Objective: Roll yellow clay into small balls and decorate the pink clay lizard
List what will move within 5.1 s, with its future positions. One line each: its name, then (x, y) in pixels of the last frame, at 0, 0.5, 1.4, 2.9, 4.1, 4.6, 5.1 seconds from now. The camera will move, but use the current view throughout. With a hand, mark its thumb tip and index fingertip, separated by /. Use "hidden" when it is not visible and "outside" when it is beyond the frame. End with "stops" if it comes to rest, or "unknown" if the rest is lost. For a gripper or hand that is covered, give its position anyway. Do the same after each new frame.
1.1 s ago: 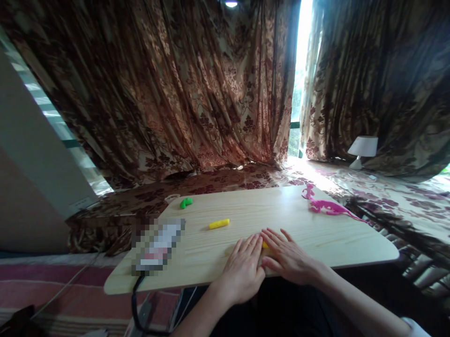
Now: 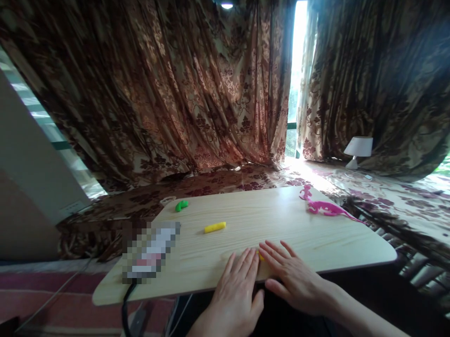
long yellow clay rope: (261, 257) (261, 238) (261, 259) (259, 258) (259, 253) (258, 241) (261, 244)
left hand: (261, 292)/(262, 256) (265, 250)/(258, 230) (267, 297)/(263, 258) (263, 298)/(263, 261) (264, 279)/(260, 248) (253, 246)/(254, 232) (241, 249)/(244, 249)
right hand: (269, 287)/(259, 250) (259, 240)/(256, 226) (269, 282)/(258, 253) (273, 286)/(260, 256) (269, 277)/(257, 246) (266, 230)/(260, 227) (277, 241)/(269, 231)

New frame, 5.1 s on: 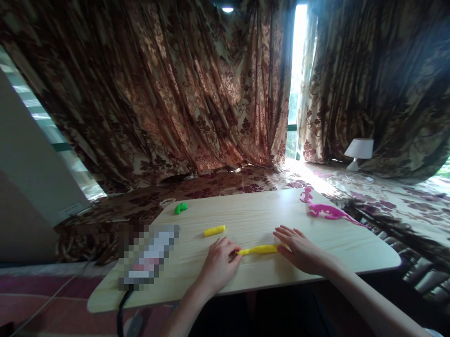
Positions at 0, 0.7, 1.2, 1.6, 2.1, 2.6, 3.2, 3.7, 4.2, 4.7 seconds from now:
long yellow clay rope: (262, 249) (249, 252) (246, 258) (248, 252) (256, 242) (248, 254) (250, 272) (249, 250) (258, 240) (266, 238)
left hand: (241, 253)/(244, 254) (226, 258)/(233, 245) (223, 257)/(228, 241) (223, 256)/(228, 240) (223, 255)/(229, 241) (224, 255)/(228, 241) (224, 255)/(227, 241) (223, 253)/(226, 240) (222, 252)/(226, 239) (244, 236)/(250, 236)
right hand: (277, 246)/(270, 235) (244, 237)/(244, 226) (243, 247)/(244, 232) (244, 235)/(246, 223) (246, 219)/(248, 211) (245, 242)/(246, 228) (243, 273)/(244, 249) (247, 232)/(250, 221) (246, 218)/(251, 209) (285, 242)/(279, 238)

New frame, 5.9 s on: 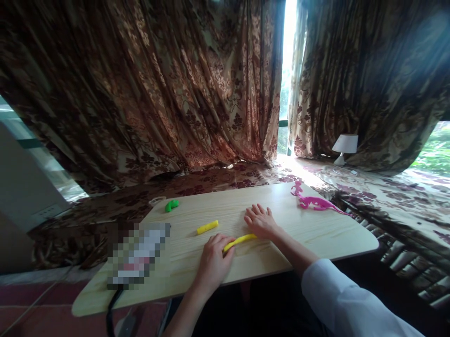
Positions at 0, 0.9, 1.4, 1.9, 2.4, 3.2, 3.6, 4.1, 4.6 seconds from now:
long yellow clay rope: (246, 238) (240, 237) (246, 227) (242, 238) (241, 246) (243, 256) (233, 247) (231, 249) (238, 256)
left hand: (232, 247)/(238, 240) (227, 241)/(227, 233) (242, 234)/(245, 229) (232, 244)/(238, 239) (225, 255)/(236, 243) (224, 270)/(234, 256) (220, 255)/(229, 244) (224, 247)/(223, 230) (242, 276)/(237, 244)
right hand: (247, 217)/(247, 209) (248, 242)/(244, 237) (269, 228)/(261, 223) (254, 219)/(251, 216) (248, 227)/(249, 218) (255, 245)/(254, 231) (227, 223)/(230, 212) (233, 226)/(232, 217) (236, 272)/(234, 242)

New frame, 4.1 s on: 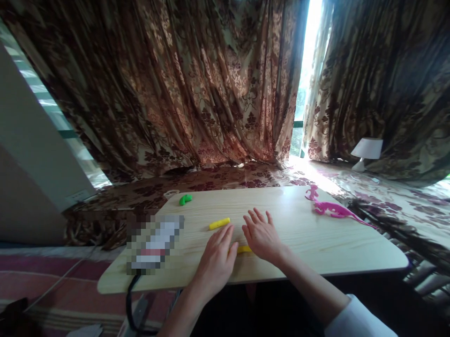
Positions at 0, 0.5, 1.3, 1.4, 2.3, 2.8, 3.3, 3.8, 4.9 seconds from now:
long yellow clay rope: (245, 249) (252, 258) (260, 252) (259, 251) (275, 253) (276, 253) (277, 256) (273, 247) (263, 251)
left hand: (238, 246)/(238, 229) (257, 278)/(252, 245) (242, 263)/(244, 243) (235, 262)/(239, 248) (281, 283)/(277, 251) (283, 296)/(278, 256) (283, 294)/(279, 256) (280, 264)/(272, 239) (265, 267)/(263, 242)
right hand: (247, 226)/(246, 217) (250, 273)/(248, 243) (281, 256)/(274, 234) (291, 254)/(283, 241) (286, 288)/(276, 253) (294, 309)/(282, 256) (299, 313)/(285, 260) (290, 282)/(282, 243) (276, 274)/(268, 244)

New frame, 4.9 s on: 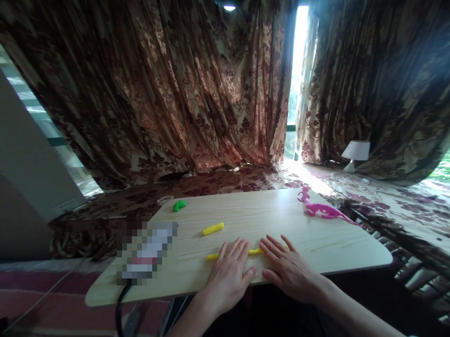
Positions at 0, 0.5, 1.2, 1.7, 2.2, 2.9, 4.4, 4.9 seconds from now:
long yellow clay rope: (254, 252) (253, 249) (249, 259) (249, 265) (251, 251) (252, 255) (255, 250) (261, 257)
left hand: (255, 268)/(254, 244) (254, 265)/(252, 242) (251, 285)/(250, 253) (250, 294)/(247, 257) (246, 257)/(243, 235) (249, 272)/(245, 243) (228, 259)/(230, 238) (239, 293)/(238, 258)
right hand: (266, 274)/(259, 245) (261, 266)/(257, 243) (260, 283)/(253, 253) (263, 295)/(255, 257) (269, 234)/(264, 225) (271, 274)/(267, 243) (294, 250)/(282, 237) (248, 302)/(241, 262)

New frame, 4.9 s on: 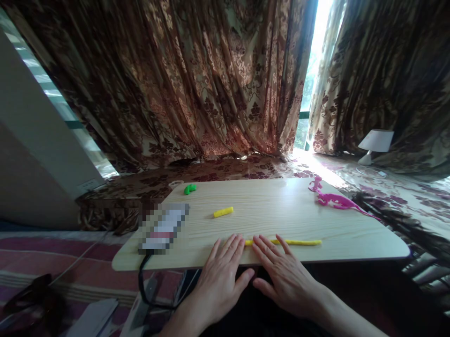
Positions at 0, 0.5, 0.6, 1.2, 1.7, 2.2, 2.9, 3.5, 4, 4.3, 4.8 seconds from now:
long yellow clay rope: (271, 242) (274, 242) (275, 241) (277, 241) (278, 245) (275, 236) (271, 246) (275, 244) (277, 246) (276, 241) (274, 251)
left hand: (250, 272)/(249, 241) (246, 280)/(247, 246) (246, 270)/(247, 240) (241, 275)/(243, 244) (238, 284)/(240, 249) (239, 266)/(239, 238) (246, 285)/(246, 248) (243, 271)/(249, 242) (239, 273)/(247, 248) (230, 249)/(234, 235) (218, 253)/(224, 248)
right hand: (258, 281)/(251, 245) (263, 287)/(254, 249) (259, 276)/(253, 240) (262, 278)/(256, 241) (271, 292)/(260, 251) (247, 265)/(244, 235) (255, 297)/(247, 252) (258, 280)/(250, 246) (262, 287)/(251, 252) (254, 266)/(248, 237) (238, 292)/(232, 253)

